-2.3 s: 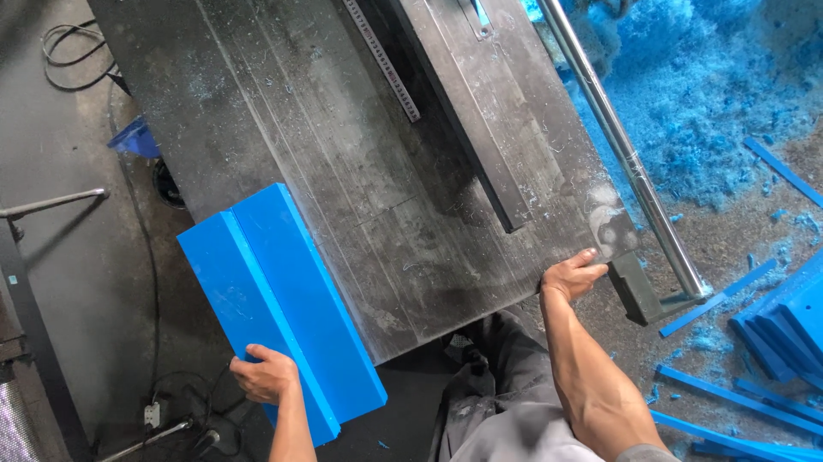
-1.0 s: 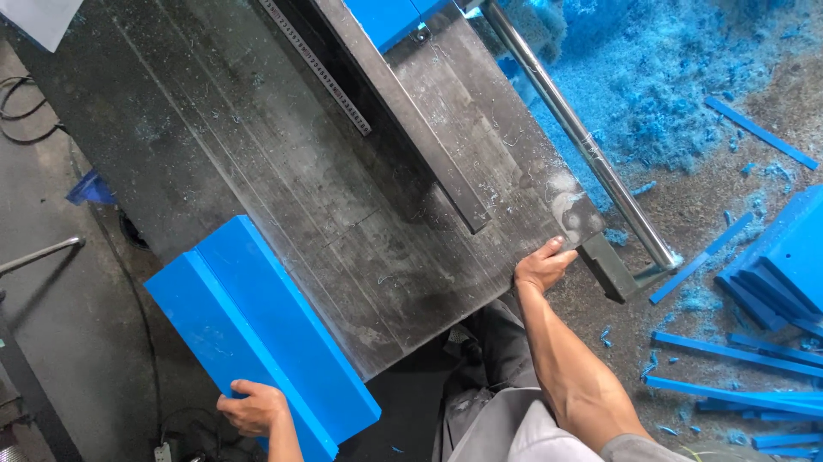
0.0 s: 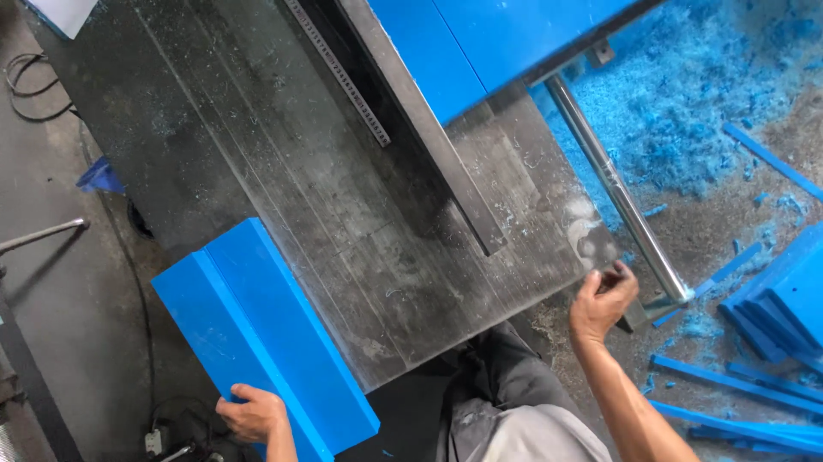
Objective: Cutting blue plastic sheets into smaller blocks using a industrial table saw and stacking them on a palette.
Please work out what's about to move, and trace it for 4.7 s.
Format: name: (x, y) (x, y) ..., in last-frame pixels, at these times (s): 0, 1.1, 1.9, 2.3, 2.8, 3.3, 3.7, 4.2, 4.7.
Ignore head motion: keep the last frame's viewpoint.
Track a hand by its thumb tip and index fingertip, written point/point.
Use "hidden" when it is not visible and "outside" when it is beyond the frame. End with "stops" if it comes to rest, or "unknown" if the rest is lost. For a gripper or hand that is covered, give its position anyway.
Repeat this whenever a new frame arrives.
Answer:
blue plastic strip: (428, 54) (409, 44) (473, 158) (521, 224) (534, 461) (279, 365) (263, 366) (286, 340) (291, 346)
left hand: (232, 386)/(226, 400) (232, 390)/(222, 405) (231, 390)/(227, 402) (233, 386)/(224, 396) (241, 378)/(235, 369) (240, 386)/(240, 379) (239, 386)/(241, 379) (247, 378)/(244, 374) (231, 381)/(220, 387)
right hand: (595, 273)/(617, 263) (447, 138)/(440, 109) (519, 257)/(512, 227) (524, 302)/(551, 245) outside (305, 420)/(325, 368) (309, 427)/(297, 386) (327, 409)/(343, 361) (556, 326)/(563, 320)

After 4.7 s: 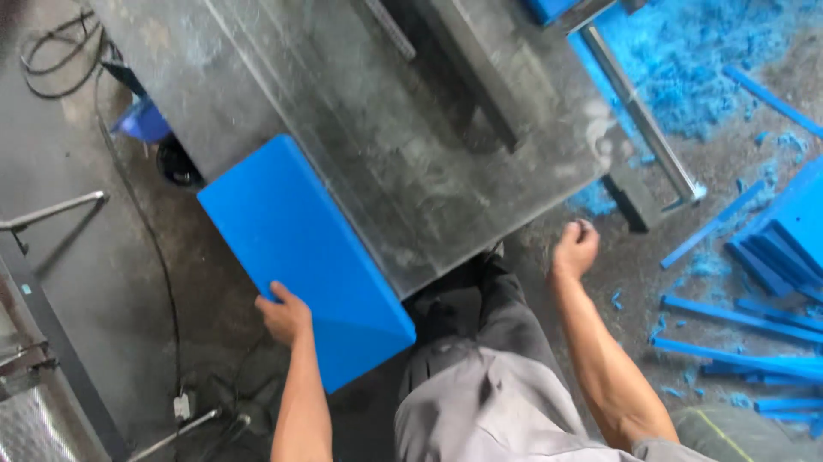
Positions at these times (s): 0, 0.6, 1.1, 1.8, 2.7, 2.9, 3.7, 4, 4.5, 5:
left hand: (274, 284)/(262, 294) (269, 286)/(268, 304) (268, 287)/(270, 307) (270, 289)/(276, 307) (269, 289)/(274, 306) stops
right hand: (574, 223)/(580, 220) (594, 161)/(599, 183) stops

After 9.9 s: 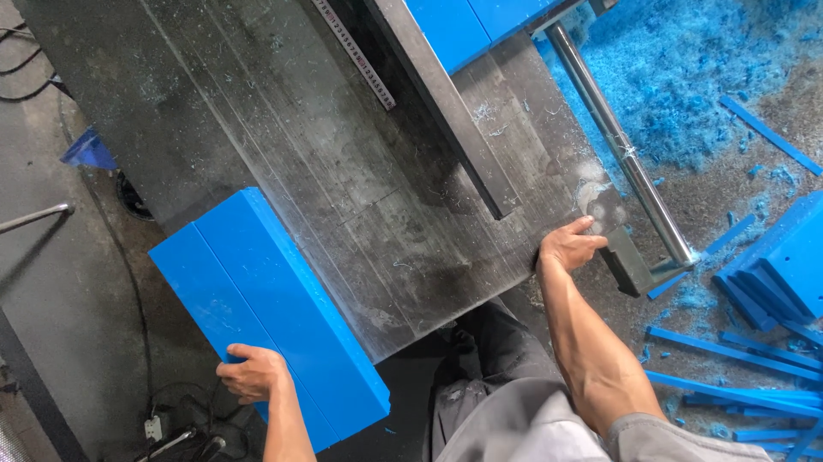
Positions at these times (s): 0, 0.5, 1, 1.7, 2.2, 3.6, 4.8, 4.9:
blue plastic strip: (449, 28) (449, 28) (449, 28) outside (472, 32) outside (211, 367) (208, 364)
left hand: (228, 349)/(233, 365) (228, 351)/(233, 366) (228, 348)/(231, 365) (229, 349)/(230, 367) (230, 352)/(233, 368) (223, 354)/(227, 339) (206, 355)/(200, 329) (211, 370)/(210, 340)
right hand: (590, 216)/(589, 236) (590, 217)/(589, 236) (593, 218)/(632, 214) (470, 104)/(467, 67) (511, 179)/(506, 145) (279, 424)/(290, 371) (290, 452)/(292, 403) (299, 459)/(299, 411)

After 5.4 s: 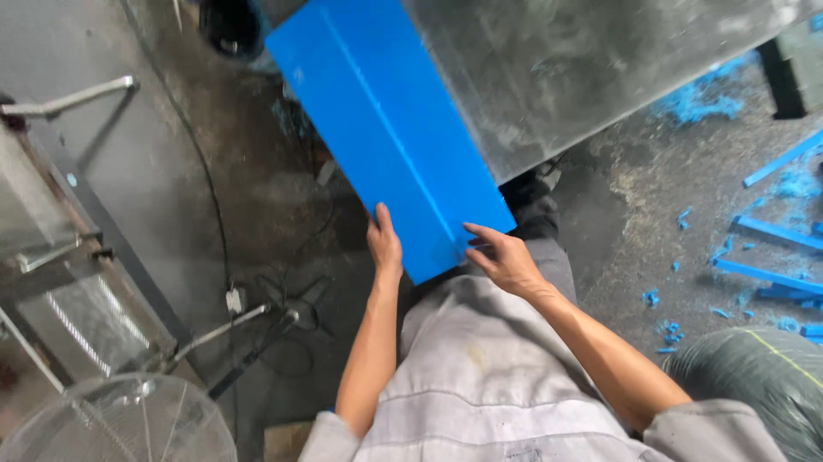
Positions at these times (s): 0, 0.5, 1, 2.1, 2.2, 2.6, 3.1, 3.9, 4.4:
left hand: (380, 206)/(377, 198) (372, 182)/(352, 193) (368, 176)/(351, 193) (372, 184)/(355, 201) stops
right hand: (469, 253)/(466, 222) (718, 98)/(703, 102) (739, 29)/(736, 58) (743, 27)/(739, 53) stops

